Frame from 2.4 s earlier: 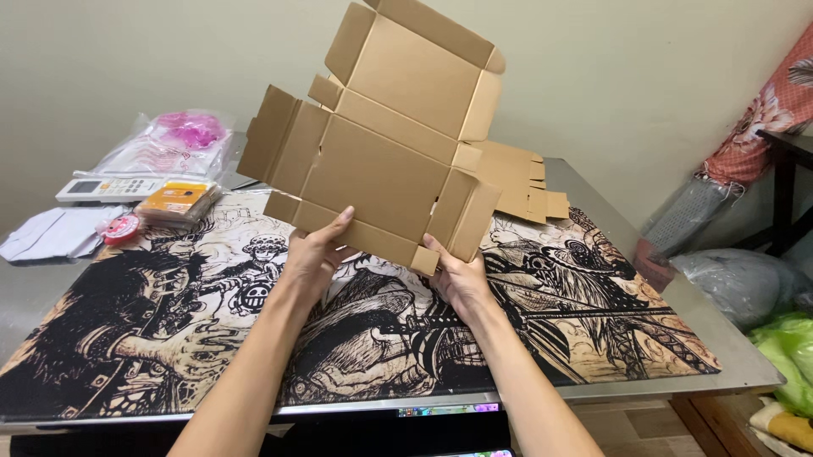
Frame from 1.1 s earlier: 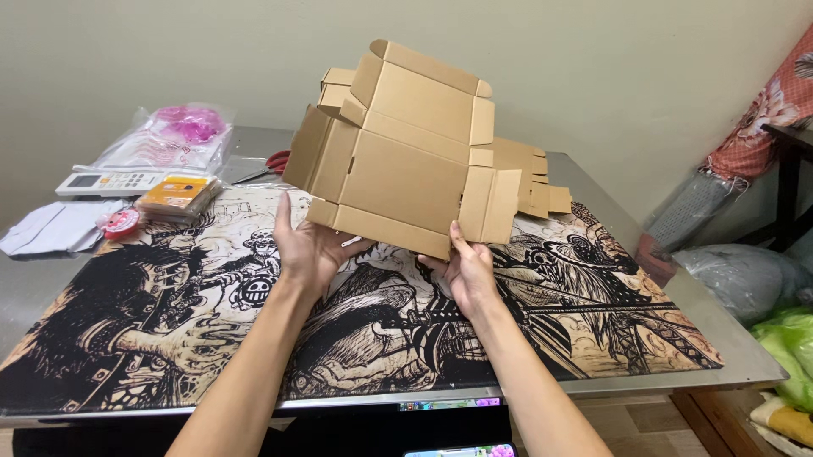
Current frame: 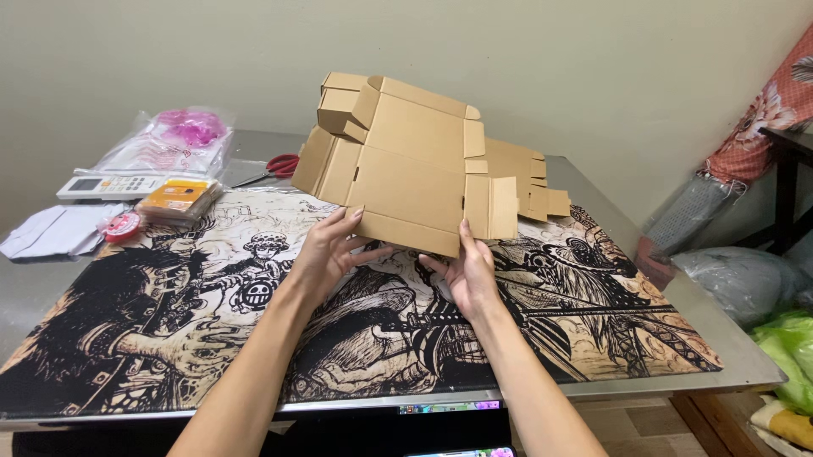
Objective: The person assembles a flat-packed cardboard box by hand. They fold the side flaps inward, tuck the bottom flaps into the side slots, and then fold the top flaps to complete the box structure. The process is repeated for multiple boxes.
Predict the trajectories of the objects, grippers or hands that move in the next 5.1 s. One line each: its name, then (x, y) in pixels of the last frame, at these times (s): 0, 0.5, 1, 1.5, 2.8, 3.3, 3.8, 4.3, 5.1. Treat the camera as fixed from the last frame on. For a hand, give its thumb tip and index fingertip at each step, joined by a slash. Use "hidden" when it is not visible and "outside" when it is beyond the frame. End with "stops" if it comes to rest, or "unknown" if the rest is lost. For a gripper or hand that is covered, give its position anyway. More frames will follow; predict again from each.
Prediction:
brown cardboard box blank: (413, 163) (413, 165) (405, 168) (395, 169) (418, 176) (400, 179) (396, 180) (388, 185) (409, 222)
left hand: (359, 215)/(369, 199) (364, 223)/(354, 186) (282, 183)/(325, 187) (345, 219)/(331, 194) (381, 219)/(362, 195) (354, 218)/(347, 196) (360, 221)/(333, 179) (366, 214)/(327, 182) (365, 222)/(346, 184)
right hand: (463, 221)/(450, 222) (469, 224)/(469, 218) (466, 225)/(466, 219) (457, 230)/(461, 222) (469, 236)/(484, 216) (449, 229)/(471, 213) (443, 234)/(472, 200) (435, 226)/(437, 208) (469, 216)/(490, 225)

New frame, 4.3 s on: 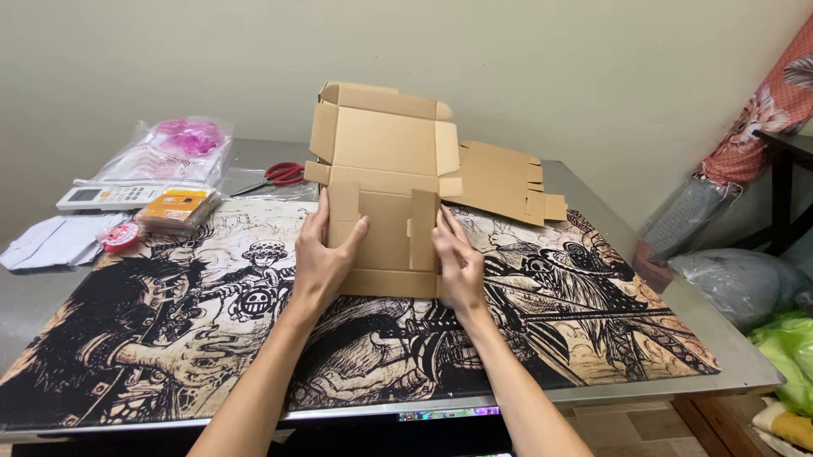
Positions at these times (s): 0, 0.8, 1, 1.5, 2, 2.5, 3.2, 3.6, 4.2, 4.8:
brown cardboard box blank: (385, 190) (406, 227) (403, 232) (401, 240) (399, 258) (399, 257) (391, 258) (413, 247) (420, 245) (429, 242)
left hand: (363, 220)/(324, 188) (362, 228)/(343, 190) (365, 236)/(355, 195) (363, 231)/(358, 197) (357, 222)/(345, 235) (335, 219)/(325, 222) (345, 225)/(338, 223) (377, 268)/(360, 231) (373, 281)/(349, 211) (362, 262)/(349, 207)
right hand: (432, 231)/(434, 213) (466, 220)/(486, 229) (463, 221)/(482, 219) (466, 221)/(459, 216) (457, 227)/(457, 232) (464, 227)/(464, 232) (438, 242)/(447, 245) (464, 235)/(469, 242) (465, 233)/(472, 249) (494, 237)/(488, 249)

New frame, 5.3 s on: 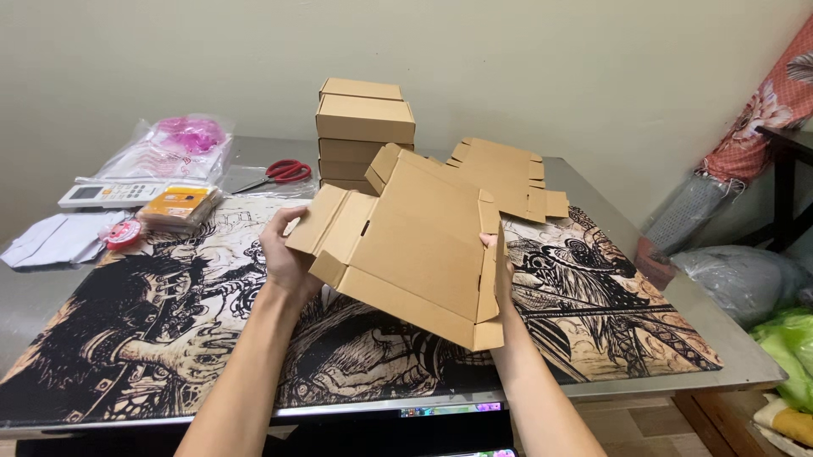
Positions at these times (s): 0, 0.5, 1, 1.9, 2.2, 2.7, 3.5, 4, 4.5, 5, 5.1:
brown cardboard box blank: (426, 239) (429, 235) (395, 253) (400, 248) (386, 220) (385, 193) (362, 183) (333, 167) (334, 167) (340, 188) (344, 190)
left hand: (303, 211)/(327, 203) (323, 209)/(329, 208) (326, 225)/(338, 205) (352, 240)/(349, 239) (330, 218)/(328, 218) (342, 216)/(343, 213) (369, 257)/(353, 233) (358, 233)/(337, 221) (365, 238)/(339, 219) (387, 271)/(351, 230) (380, 275)/(347, 239)
right hand: (487, 231)/(488, 242) (485, 238)/(480, 245) (456, 236)/(457, 244) (465, 215)/(468, 242) (477, 207)/(450, 215) (455, 235)/(444, 237) unknown

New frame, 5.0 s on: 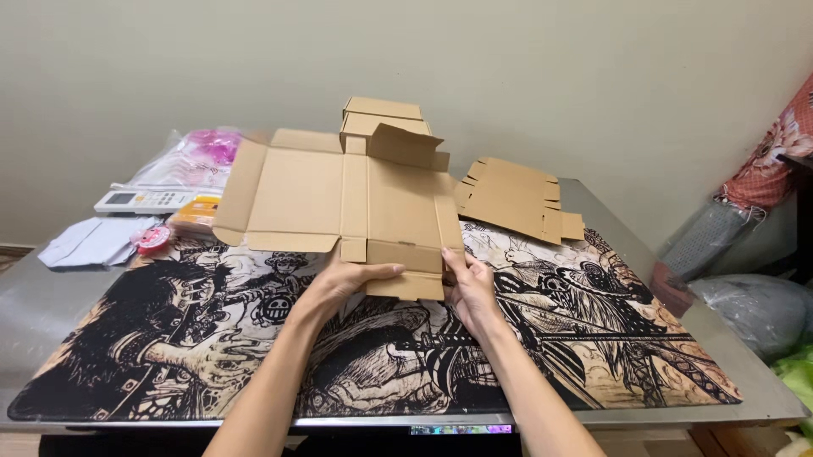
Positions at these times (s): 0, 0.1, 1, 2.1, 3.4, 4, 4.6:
brown cardboard box blank: (361, 201) (364, 203) (367, 190) (387, 205) (440, 192) (434, 185) (423, 186)
left hand: (404, 284)/(369, 242) (396, 287)/(365, 251) (378, 232)/(357, 228) (382, 258)/(355, 235) (415, 261)/(407, 240) (378, 225)/(374, 224) (361, 222)/(358, 220)
right hand: (442, 249)/(439, 248) (439, 249)/(438, 249) (445, 244)/(445, 247) (449, 241)/(451, 249) (492, 241)/(498, 241) (513, 238)/(508, 242) (492, 250)/(503, 250)

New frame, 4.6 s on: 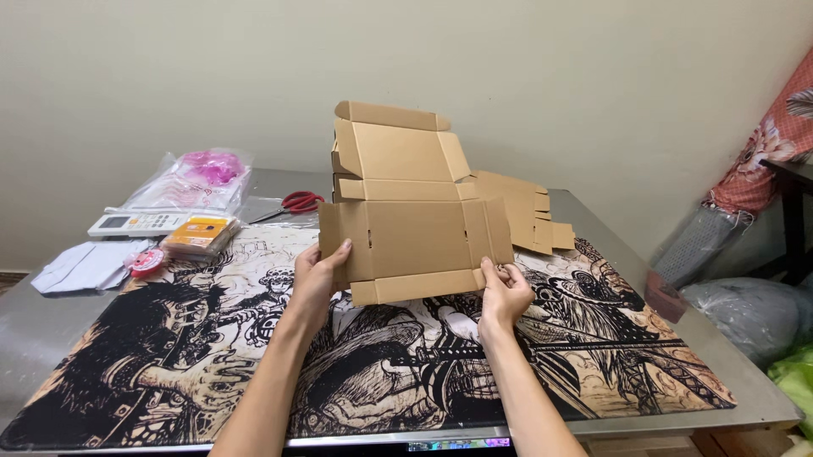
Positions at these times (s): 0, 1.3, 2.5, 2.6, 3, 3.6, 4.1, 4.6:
left hand: (352, 239)/(350, 237) (345, 236)/(351, 230) (363, 239)/(362, 227) (366, 247)/(363, 231) (385, 263)/(366, 239) (385, 267)/(364, 240) (381, 270)/(361, 243) (386, 271)/(368, 239)
right hand: (483, 262)/(494, 262) (475, 250)/(476, 242) (463, 259)/(472, 243) (463, 259)/(473, 242) (463, 255)/(470, 239) (515, 246)/(476, 242) (512, 257)/(484, 257) (501, 250)/(486, 249)

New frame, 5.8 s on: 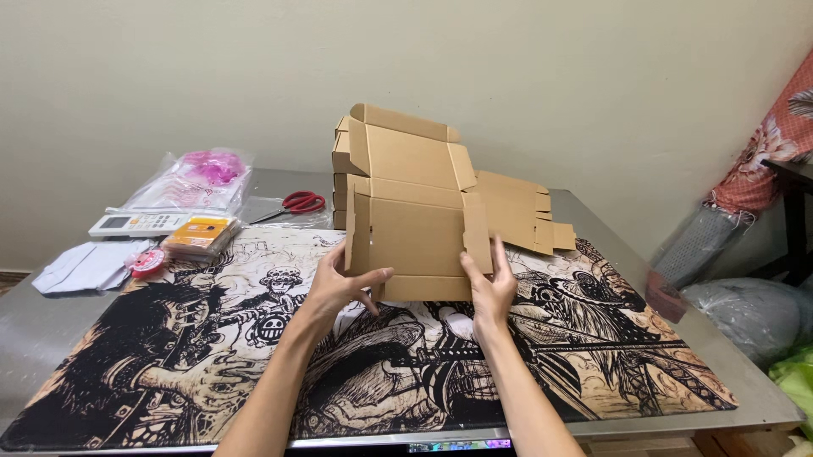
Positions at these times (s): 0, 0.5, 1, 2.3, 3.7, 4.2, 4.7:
brown cardboard box blank: (415, 204) (414, 208) (411, 206) (408, 207) (426, 238) (426, 243) (428, 249)
left hand: (394, 279)/(378, 242) (387, 253)/(376, 236) (363, 241)/(366, 241) (366, 245)/(360, 226) (386, 275)/(368, 231) (380, 283)/(358, 220) (390, 275)/(375, 220)
right hand: (461, 256)/(497, 234) (513, 250)/(510, 257) (514, 253)/(508, 258) (503, 247)/(485, 241) (504, 239)/(479, 228) (498, 236)/(480, 219) (493, 240)/(478, 229)

